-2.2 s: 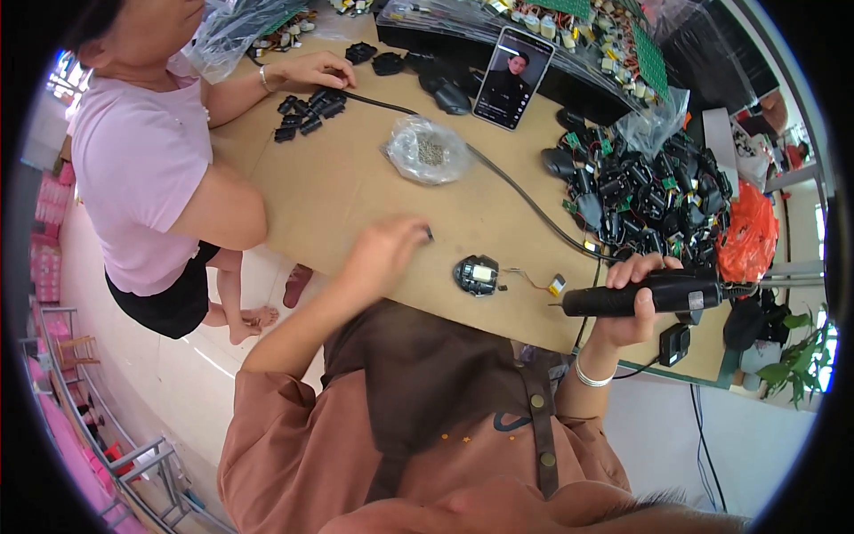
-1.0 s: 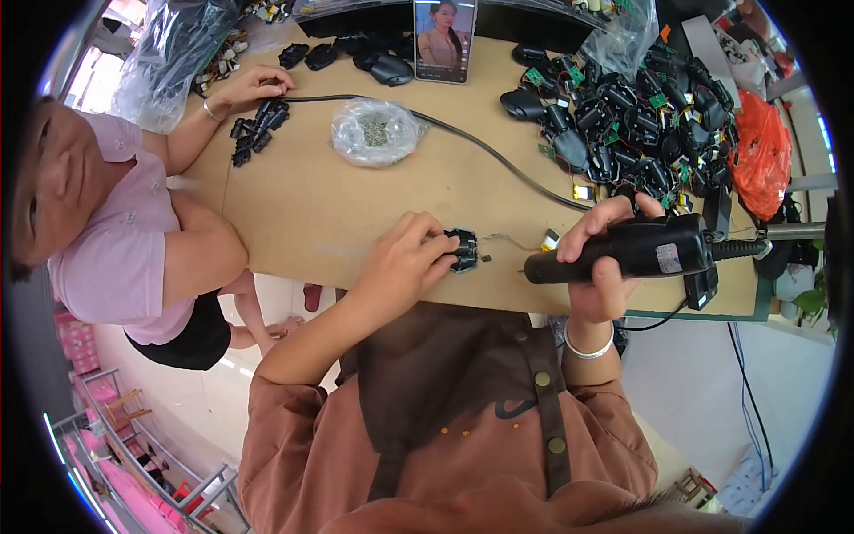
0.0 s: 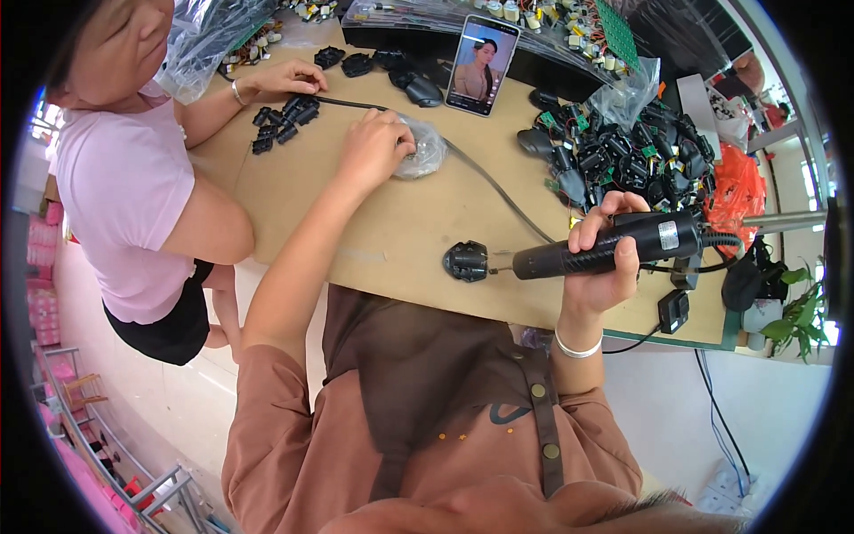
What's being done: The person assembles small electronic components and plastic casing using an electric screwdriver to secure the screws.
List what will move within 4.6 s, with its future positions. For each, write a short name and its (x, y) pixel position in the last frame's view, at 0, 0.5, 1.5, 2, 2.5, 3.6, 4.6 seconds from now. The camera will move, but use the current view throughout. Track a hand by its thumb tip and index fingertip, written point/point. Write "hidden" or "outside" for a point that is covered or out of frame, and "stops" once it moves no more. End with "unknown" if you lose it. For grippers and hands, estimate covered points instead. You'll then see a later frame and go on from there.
black electric screwdriver: (611, 246) (607, 242) (607, 283) (597, 276) (581, 271) (543, 241) (539, 240)
left hand: (408, 148)/(406, 143) (404, 136)/(405, 130) (467, 262)/(472, 260) (472, 248)/(480, 255) (459, 236)/(475, 246) (475, 292)/(470, 266) (476, 289)/(471, 265)
right hand: (629, 246)/(631, 196) (627, 233)/(634, 190) (649, 301)/(658, 239) (631, 296)/(652, 227) (608, 293)/(645, 219) (525, 251)/(547, 199) (505, 236)/(532, 210)

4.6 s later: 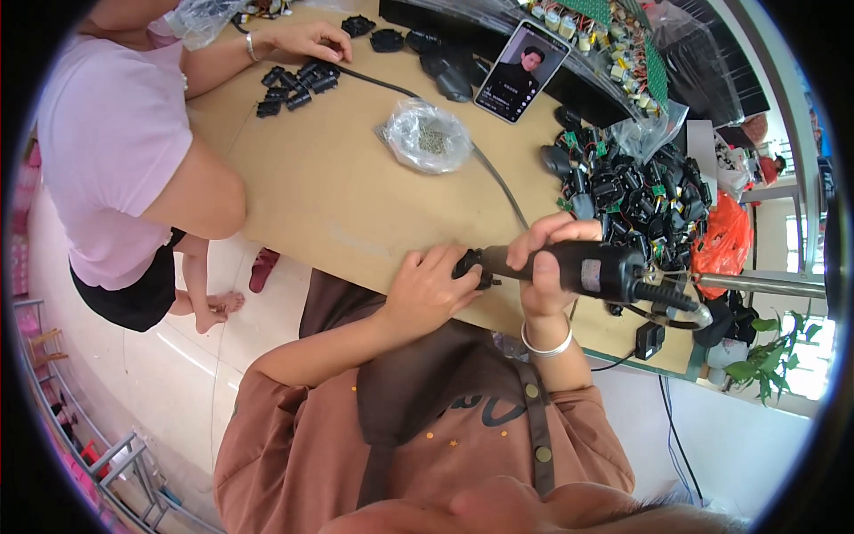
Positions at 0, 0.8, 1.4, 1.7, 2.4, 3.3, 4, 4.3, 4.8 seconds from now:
black electric screwdriver: (567, 267) (608, 292) (614, 294) (605, 292) (614, 310) (605, 329) (584, 307) (569, 297) (550, 295)
left hand: (475, 295)/(475, 271) (428, 135)/(426, 133) (438, 145)/(435, 139) (433, 124)/(430, 119) (480, 222)/(482, 220) (482, 266)/(489, 273) (468, 293)/(474, 250) (469, 292)/(481, 259) (466, 293)/(480, 260)
right hand: (539, 259)/(561, 234) (623, 292)/(636, 257) (635, 296)/(647, 263) (626, 290)/(638, 258) (647, 331)/(658, 285) (627, 353)/(642, 300) (585, 326)/(605, 269) (568, 312)/(592, 263) (543, 322)/(561, 268)

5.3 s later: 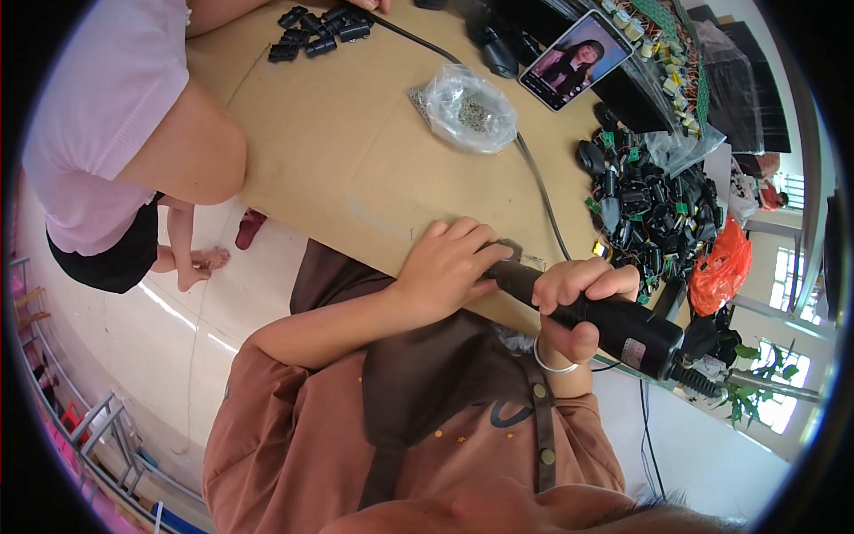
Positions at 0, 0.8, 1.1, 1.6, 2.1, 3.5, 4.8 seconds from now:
black electric screwdriver: (594, 312) (657, 345) (651, 335) (642, 324) (649, 313) (636, 287) (704, 298)
round black casing with wired motor: (504, 255) (517, 269) (601, 257) (637, 202) hidden hidden hidden
small black motor cover: hidden (496, 255) (557, 234) (622, 193) hidden hidden hidden
bunch of black motor covers: (318, 31) (318, 31) (318, 31) (318, 31) (325, 25) (347, 96) (357, 87)
left hand: (485, 286)/(506, 254) (481, 272)/(494, 244) (547, 260)/(553, 212) (617, 212)/(622, 180) (360, 21)/(335, 1) (386, 117)/(364, 74) outside
right hand: (582, 344)/(601, 288) (626, 335)/(648, 282) (640, 328)/(645, 295) (631, 309)/(646, 283) (633, 296)/(650, 266) (599, 285)/(627, 265) (373, 259)/(359, 253)

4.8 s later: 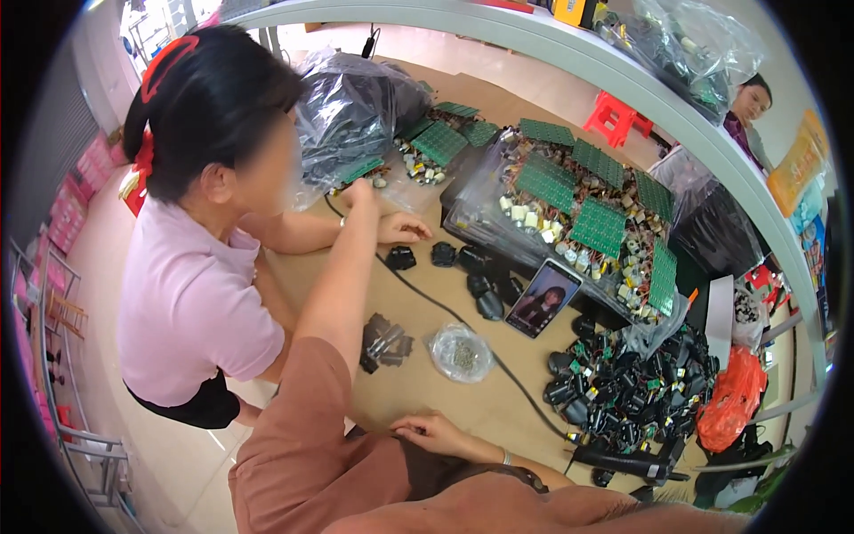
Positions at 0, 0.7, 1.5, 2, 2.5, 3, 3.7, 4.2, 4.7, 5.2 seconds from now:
green circuit board panel with motors: (362, 170) (410, 183) (425, 218) (427, 218) (426, 217) (422, 214) (413, 195) (408, 199) (402, 199) (399, 200)
left hand: (358, 182)/(361, 183) (413, 189)/(407, 185) (385, 197)/(385, 198) (418, 192)/(421, 203) (418, 194)/(424, 208) (417, 193)/(426, 204) (407, 194)/(398, 186) (420, 214)/(418, 214) stops
right hand: (397, 433)/(389, 427) (443, 321)/(435, 319) (438, 210)/(437, 207) (454, 201)/(444, 210) (454, 203)/(438, 209) (449, 195)/(438, 201) (432, 198)/(436, 197) (443, 204)/(452, 200) (430, 209)/(439, 208) (430, 218)/(437, 216)

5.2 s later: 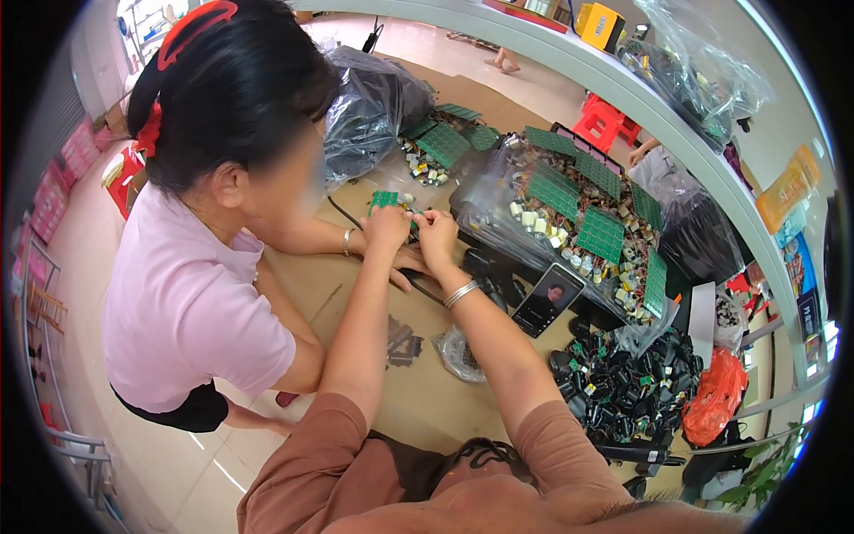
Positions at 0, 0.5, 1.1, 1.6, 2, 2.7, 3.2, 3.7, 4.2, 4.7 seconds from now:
green circuit board panel with motors: (384, 200) (388, 198) (391, 197) (396, 203) (397, 200) (403, 207) (399, 207) (391, 201) (378, 201) (378, 199)
small motor with wires and board: (418, 216) (423, 216) (413, 216) (420, 217) hidden hidden hidden hidden hidden (442, 242)
left hand: (409, 215)/(405, 218) (413, 209)/(401, 214) (406, 216)/(407, 211) (408, 212)/(399, 218) (401, 212)/(401, 213) (388, 194)/(389, 193) (409, 227)/(395, 210) (398, 215)/(386, 202) (364, 201)/(364, 193) (439, 224)/(437, 210)
right hand: (415, 218)/(421, 216) (422, 217)/(428, 216) (414, 218)/(419, 210) (416, 221)/(424, 219) (409, 221)/(416, 218) (420, 212)/(425, 203) (420, 212)/(416, 205) (406, 211)/(404, 199) (414, 205)/(410, 195) (448, 222)/(433, 216)

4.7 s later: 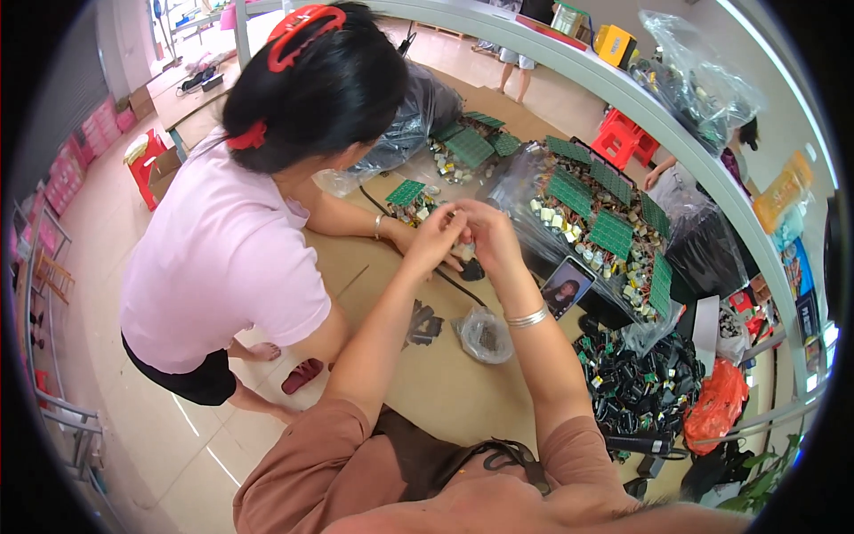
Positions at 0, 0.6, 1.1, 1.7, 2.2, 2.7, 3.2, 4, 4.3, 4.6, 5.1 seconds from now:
small motor with wires and board: (463, 230) (478, 357) (485, 403) (572, 408) (526, 408) (502, 403) (529, 400) (476, 410) stops
small black motor cover: hidden hidden hidden hidden (442, 375) (427, 364) stops
round black plastic casing: (471, 270) (471, 270) (471, 270) (471, 270) (471, 270) (473, 261) (483, 398) (468, 414) stops
left hand: (462, 213)/(459, 203) (472, 382)/(472, 349) (485, 400)/(479, 390) (418, 349)/(420, 330) (440, 383)/(441, 369) (470, 274)/(470, 260) (481, 411)/(477, 404) (468, 428)/(472, 398) (466, 425)/(472, 398) (462, 426)/(469, 409) (461, 425)/(468, 408)
right hand: (470, 211)/(457, 206) (491, 353)/(495, 335) (490, 417)/(497, 401) (568, 419)/(574, 403) (525, 417)/(528, 407) (500, 414)/(506, 403) (525, 407)/(531, 398) (485, 419)/(481, 405) (486, 418)/(484, 411) (484, 419)/(483, 414) (495, 421)/(488, 406)

